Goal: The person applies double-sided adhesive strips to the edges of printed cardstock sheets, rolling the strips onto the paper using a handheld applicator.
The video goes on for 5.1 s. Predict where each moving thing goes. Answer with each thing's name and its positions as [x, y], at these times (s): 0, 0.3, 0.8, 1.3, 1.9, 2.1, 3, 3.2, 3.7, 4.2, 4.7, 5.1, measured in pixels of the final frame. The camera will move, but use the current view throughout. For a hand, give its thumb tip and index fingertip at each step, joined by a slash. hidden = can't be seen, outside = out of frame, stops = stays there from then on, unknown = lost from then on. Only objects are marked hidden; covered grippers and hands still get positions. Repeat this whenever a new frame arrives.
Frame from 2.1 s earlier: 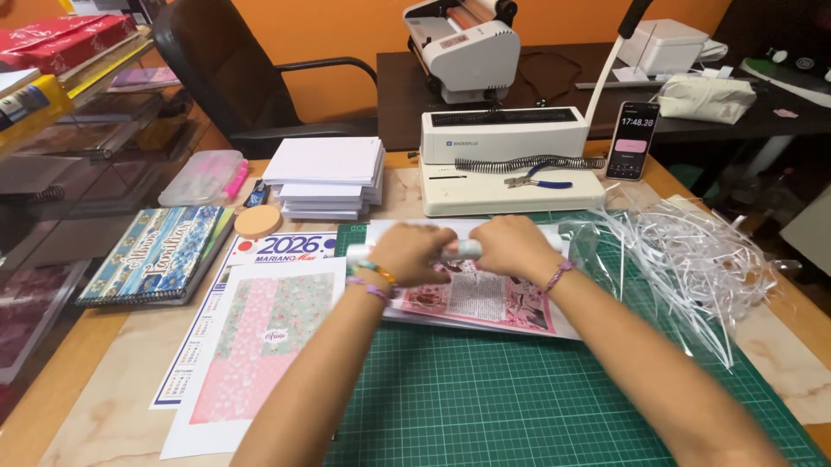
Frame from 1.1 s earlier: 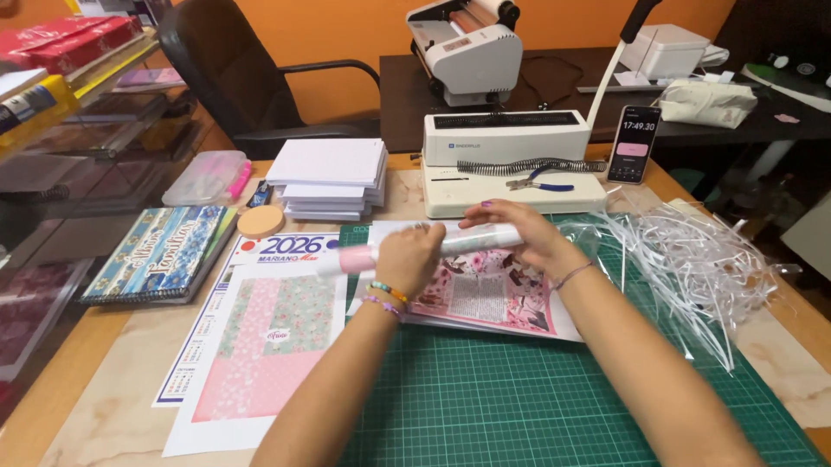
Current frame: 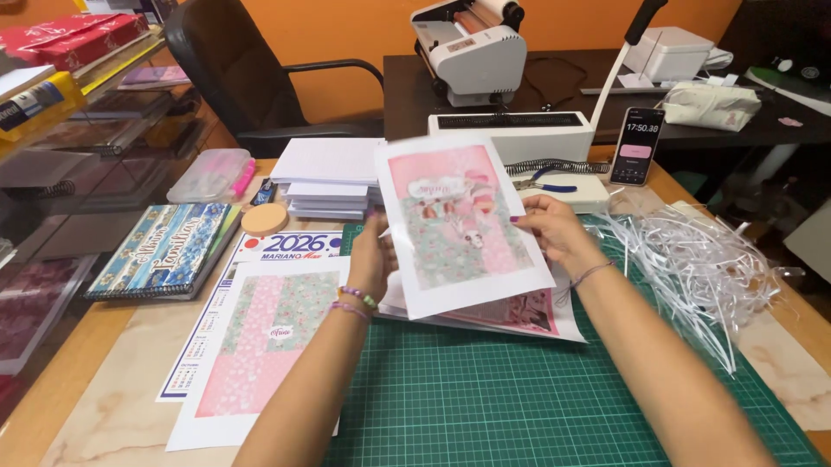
pink and green "Recetas" printed sheet: [460, 223] [434, 231] [376, 269] [415, 342] [283, 324] [277, 330] [277, 338] [270, 337] stops
pink floral photo collage sheet with text: [513, 311] [513, 311] [513, 311] [513, 311] [513, 311] [513, 311] [513, 311] [513, 311] [477, 276] [469, 249] [418, 240] [466, 224]
left hand: [382, 215]/[402, 218] [399, 242]/[383, 217] [279, 219]/[276, 212] [359, 292]/[364, 278] [229, 337]/[216, 295] [228, 348]/[202, 299] [325, 347]/[300, 300] [356, 317]/[340, 275] [433, 303]/[434, 295] [419, 256]/[420, 256] [486, 320]/[462, 249] [425, 267]/[413, 231]
right hand: [512, 220]/[517, 203] [492, 233]/[496, 220] [437, 239]/[426, 209] [408, 256]/[379, 254] [437, 240]/[427, 215] [439, 252]/[430, 230] [460, 296]/[451, 275] [458, 320]/[450, 304] [461, 300]/[456, 299] [486, 238]/[476, 211] [471, 271]/[451, 239] [507, 223]/[487, 203]

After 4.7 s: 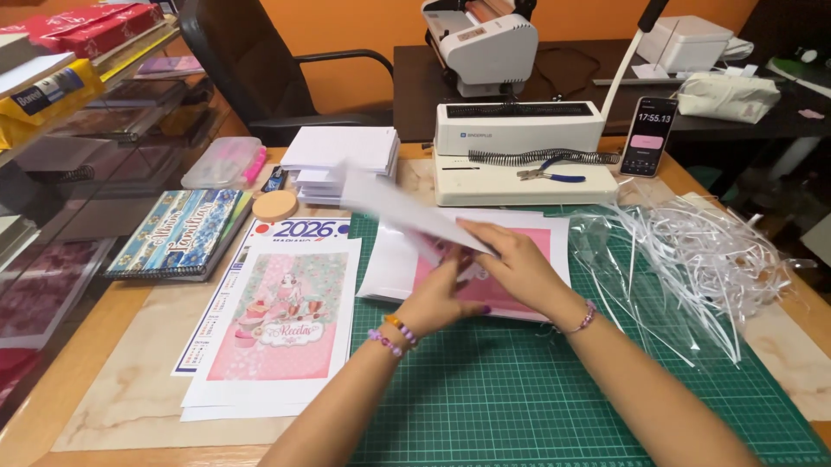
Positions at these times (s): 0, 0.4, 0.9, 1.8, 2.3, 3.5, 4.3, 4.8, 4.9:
pink floral photo collage sheet with text: [422, 218] [470, 201] [456, 253] [465, 275] [469, 282] [473, 281] [479, 274] [481, 277] [488, 273]
left hand: [491, 305]/[468, 235] [431, 253]/[419, 217] [428, 295]/[413, 274] [440, 313]/[442, 309] [424, 277]/[425, 283] [454, 292]/[459, 273] [466, 291]/[468, 272] [473, 302]/[478, 270] [461, 280]/[476, 257]
right hand: [476, 257]/[457, 224] [513, 208]/[493, 189] [495, 269]/[481, 256] [495, 319]/[485, 315] [516, 285]/[521, 297] [496, 295]/[482, 276] [494, 299]/[480, 268] [495, 304]/[482, 273] [500, 305]/[488, 283]

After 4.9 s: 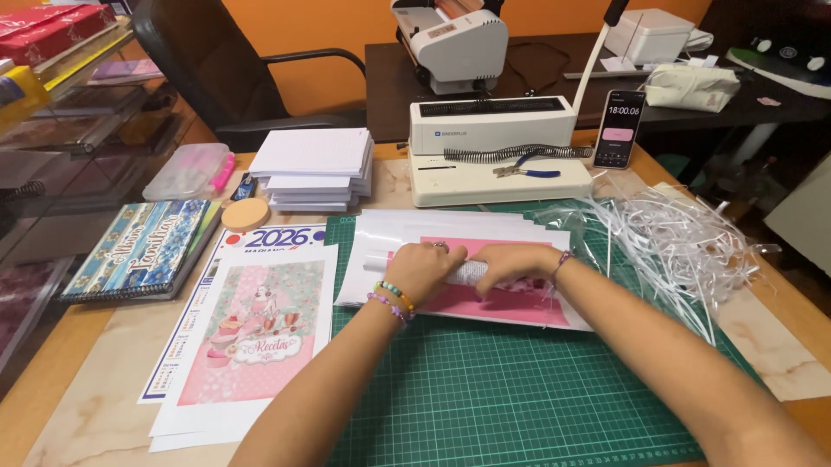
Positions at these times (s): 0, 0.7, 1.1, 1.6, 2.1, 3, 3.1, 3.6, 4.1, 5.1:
pink floral photo collage sheet with text: [467, 272] [465, 266] [462, 263] [465, 259] [458, 260] [454, 265] [456, 260] [454, 265] [454, 247] [448, 249]
left hand: [441, 281]/[455, 257] [451, 280]/[450, 255] [450, 291]/[451, 251] [443, 277]/[447, 253] [451, 295]/[448, 279] [451, 290]/[439, 296] [439, 269]/[432, 268] [437, 260]/[437, 256] [451, 277]/[444, 235] [429, 267]/[422, 251]
right hand: [482, 304]/[468, 282] [472, 290]/[463, 260] [459, 291]/[459, 253] [474, 284]/[462, 250] [479, 251]/[468, 242] [476, 262]/[471, 255] [478, 267]/[474, 256] [464, 291]/[471, 287] [479, 259]/[478, 250] [475, 257]/[470, 248]

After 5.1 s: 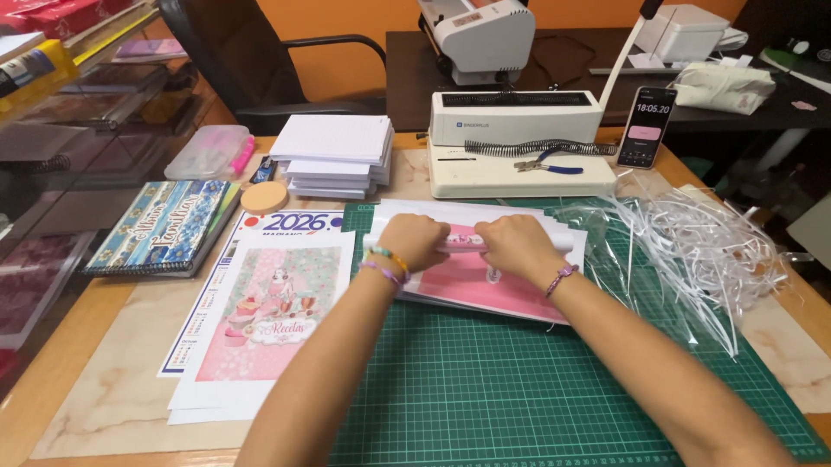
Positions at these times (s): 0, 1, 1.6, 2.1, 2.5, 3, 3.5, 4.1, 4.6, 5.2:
pink floral photo collage sheet with text: [465, 241] [446, 166] [511, 178] [454, 230] [395, 252] [281, 309] [274, 321] stops
solid pink sheet with small logo: [480, 271] [480, 271] [480, 271] [480, 271] [480, 271] [480, 271] [480, 271] [480, 271] [480, 271] [512, 267]
left hand: [444, 258]/[438, 242] [452, 238]/[422, 179] [455, 203]/[457, 173] [415, 239]/[402, 205] [352, 245]/[361, 204] [234, 291]/[238, 260] [265, 263]/[249, 241] [315, 282]/[293, 260] [465, 288]/[468, 271] [473, 297]/[470, 298]
right hand: [491, 250]/[487, 241] [506, 212]/[515, 158] [529, 174]/[501, 171] [497, 228]/[510, 195] [455, 243]/[455, 205] [342, 289]/[347, 225] [321, 323]/[313, 305] [328, 350]/[321, 313] [475, 297]/[472, 279] [496, 306]/[483, 303]

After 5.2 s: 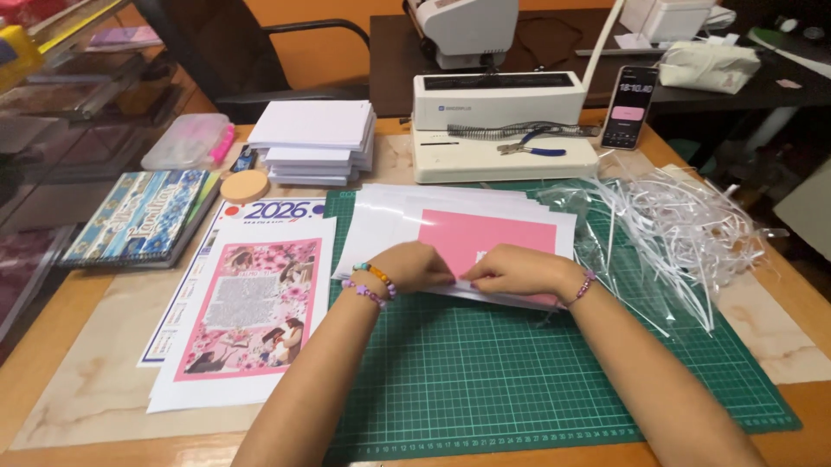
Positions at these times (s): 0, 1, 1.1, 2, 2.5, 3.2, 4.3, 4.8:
solid pink sheet with small logo: [470, 248] [432, 221] [431, 238] [451, 276] [445, 269] [452, 264] [457, 266] [453, 257]
left hand: [451, 282]/[449, 284] [468, 244]/[467, 244] [472, 287]/[467, 291] [417, 259]/[410, 261] [425, 245]/[418, 254] [445, 265]/[438, 249] [451, 293]/[450, 254] [444, 290]/[448, 263]
right hand: [473, 290]/[461, 288] [487, 254]/[451, 221] [493, 259]/[457, 240] [520, 245]/[518, 259] [469, 264]/[458, 249] [468, 283]/[450, 251] [468, 299]/[455, 271] [477, 277]/[454, 246]

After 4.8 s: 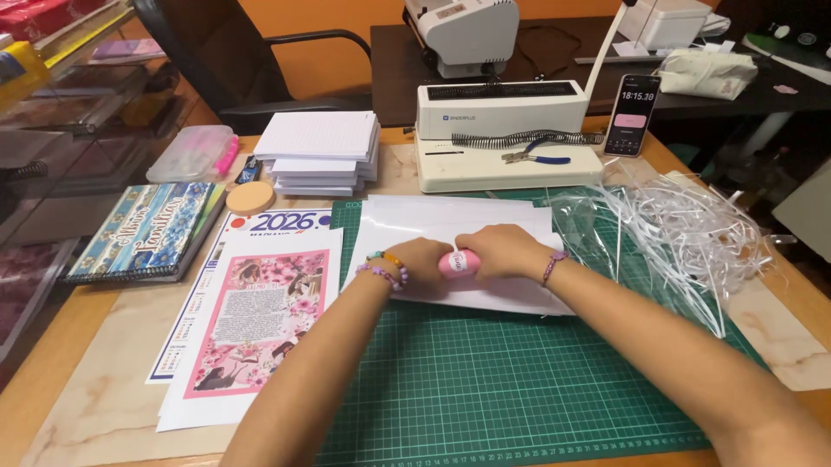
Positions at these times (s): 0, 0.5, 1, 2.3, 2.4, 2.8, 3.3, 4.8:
solid pink sheet with small logo: [458, 263] [466, 254] [458, 253] [456, 250] [462, 245] [462, 249] [459, 232] [430, 221]
left hand: [450, 296]/[453, 269] [451, 278]/[452, 244] [463, 285]/[444, 252] [444, 271]/[440, 267] [434, 239]/[439, 235] [436, 240]/[440, 239] [394, 177]/[407, 193] [387, 222]/[371, 204]
right hand: [483, 283]/[459, 253] [470, 286]/[461, 252] [472, 276]/[456, 234] [475, 245]/[473, 234] [474, 274]/[476, 264] [481, 277]/[477, 270] [495, 236]/[493, 228] [480, 204]/[485, 184]

